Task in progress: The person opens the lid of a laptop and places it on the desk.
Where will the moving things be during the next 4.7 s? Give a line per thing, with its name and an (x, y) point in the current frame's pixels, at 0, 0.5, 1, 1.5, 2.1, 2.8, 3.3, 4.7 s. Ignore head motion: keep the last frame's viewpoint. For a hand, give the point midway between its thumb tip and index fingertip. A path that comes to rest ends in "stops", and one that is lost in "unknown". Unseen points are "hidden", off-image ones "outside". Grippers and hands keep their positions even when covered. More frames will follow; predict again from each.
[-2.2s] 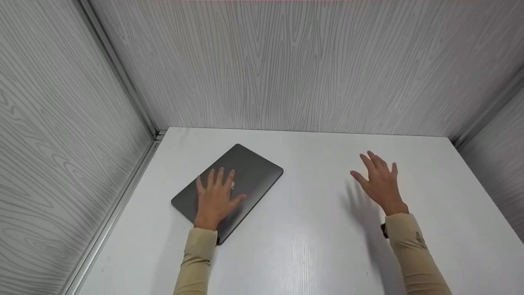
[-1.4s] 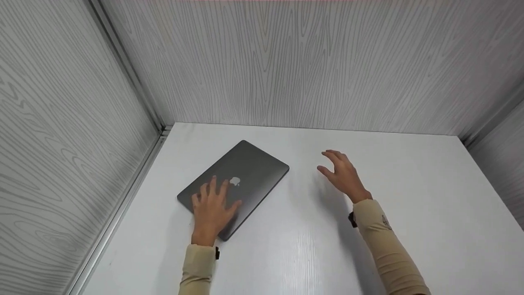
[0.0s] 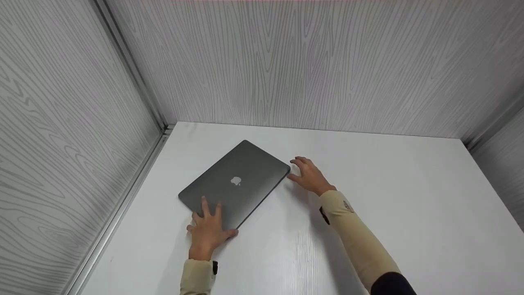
gray MacBook laptop: (235, 184) (235, 184) (235, 183) (235, 183) (235, 184) (234, 184) (240, 182) (248, 181)
right hand: (286, 165) (269, 168) (263, 171) (264, 170) (264, 171) (260, 171) (265, 174) (273, 174)

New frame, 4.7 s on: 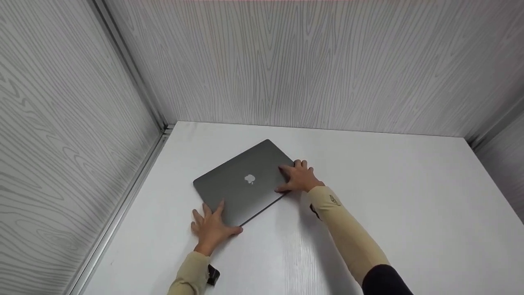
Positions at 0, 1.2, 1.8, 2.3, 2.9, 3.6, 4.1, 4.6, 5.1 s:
gray MacBook laptop: (250, 182) (261, 182) (268, 182) (280, 181) (290, 182) (305, 183) (316, 183) stops
left hand: (229, 210) (235, 207) (240, 206) (251, 204) (259, 202) unknown
right hand: (274, 175) (287, 181) (295, 185) (307, 187) (318, 189) (332, 194) (341, 197) (341, 200) (341, 202)

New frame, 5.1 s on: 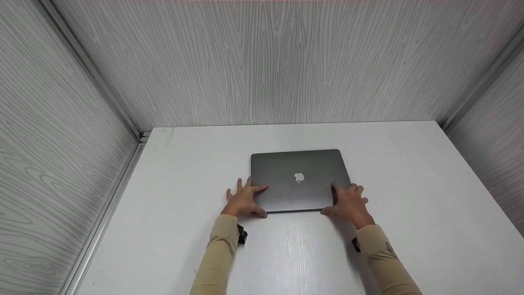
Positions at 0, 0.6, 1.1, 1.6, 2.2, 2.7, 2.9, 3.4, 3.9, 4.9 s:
left hand: (263, 198) (264, 196) (261, 194) (256, 195) (253, 213) (252, 213) (252, 214) (252, 215) (257, 226) (282, 234)
right hand: (324, 194) (324, 194) (323, 194) (319, 195) (305, 192) (304, 191) (302, 190) (301, 195) (302, 195) (306, 196)

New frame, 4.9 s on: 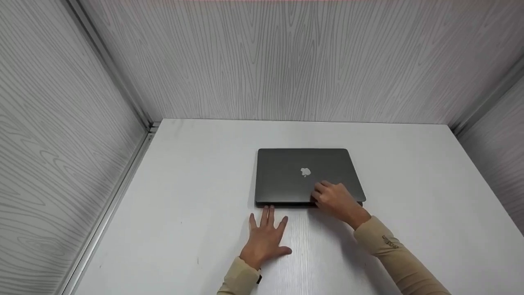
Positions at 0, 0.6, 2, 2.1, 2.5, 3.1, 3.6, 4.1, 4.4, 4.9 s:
right hand: (311, 193) (335, 192) (355, 192) (356, 192) (355, 191) (357, 186) (358, 180) (359, 172) (360, 169) (361, 161)

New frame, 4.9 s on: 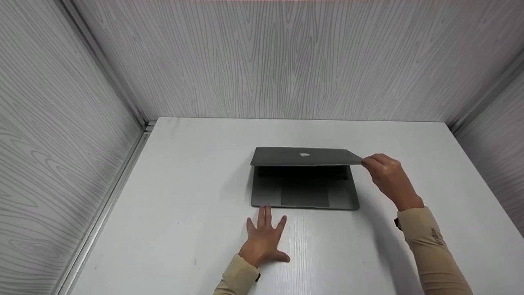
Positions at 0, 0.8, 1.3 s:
right hand: (359, 160) (358, 147) (358, 139)

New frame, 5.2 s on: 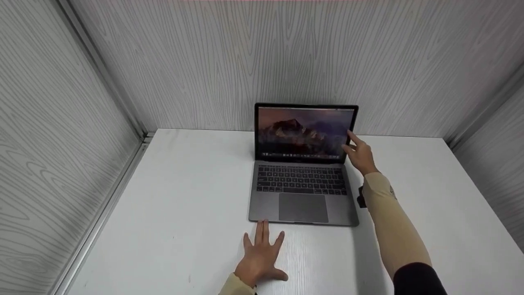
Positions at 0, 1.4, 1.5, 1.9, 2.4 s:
right hand: (342, 134) (331, 164) (331, 164) (330, 170) (331, 185)

